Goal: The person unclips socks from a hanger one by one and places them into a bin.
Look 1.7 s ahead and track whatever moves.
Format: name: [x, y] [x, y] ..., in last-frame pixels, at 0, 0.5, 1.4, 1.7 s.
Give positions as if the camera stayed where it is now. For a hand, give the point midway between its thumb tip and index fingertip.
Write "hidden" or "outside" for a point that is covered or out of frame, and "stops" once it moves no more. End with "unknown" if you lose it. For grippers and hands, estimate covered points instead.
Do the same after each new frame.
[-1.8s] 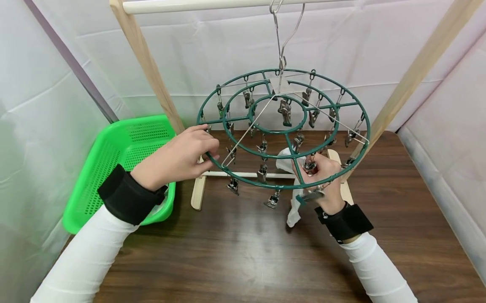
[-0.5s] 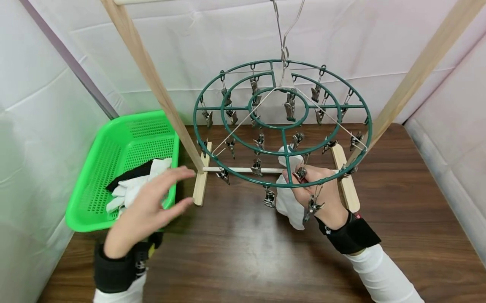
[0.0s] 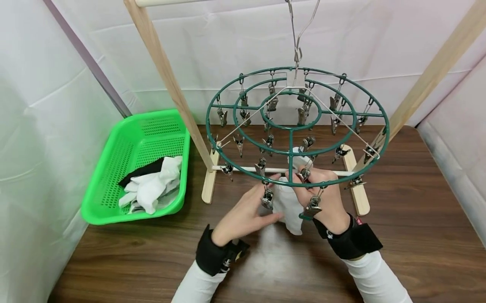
white sock: [289, 207] [290, 213] [278, 215] hidden
left hand: [281, 194] [290, 197] [272, 203] unknown
right hand: [298, 181] [304, 179] [317, 174] unknown

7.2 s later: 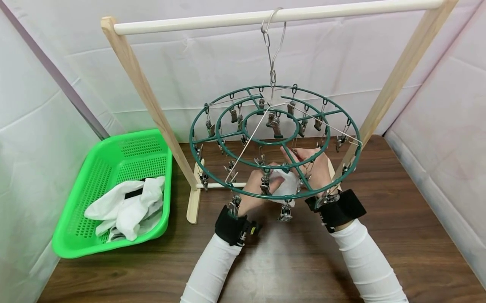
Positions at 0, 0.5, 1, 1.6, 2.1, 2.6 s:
white sock: [284, 185] [263, 200] [234, 205] [203, 212] [163, 192] [119, 163]
left hand: [285, 172] [261, 189] [236, 194] [204, 198] [164, 173] [123, 145]
right hand: [292, 159] [296, 161] [298, 167] [300, 179] [305, 190] [299, 197]

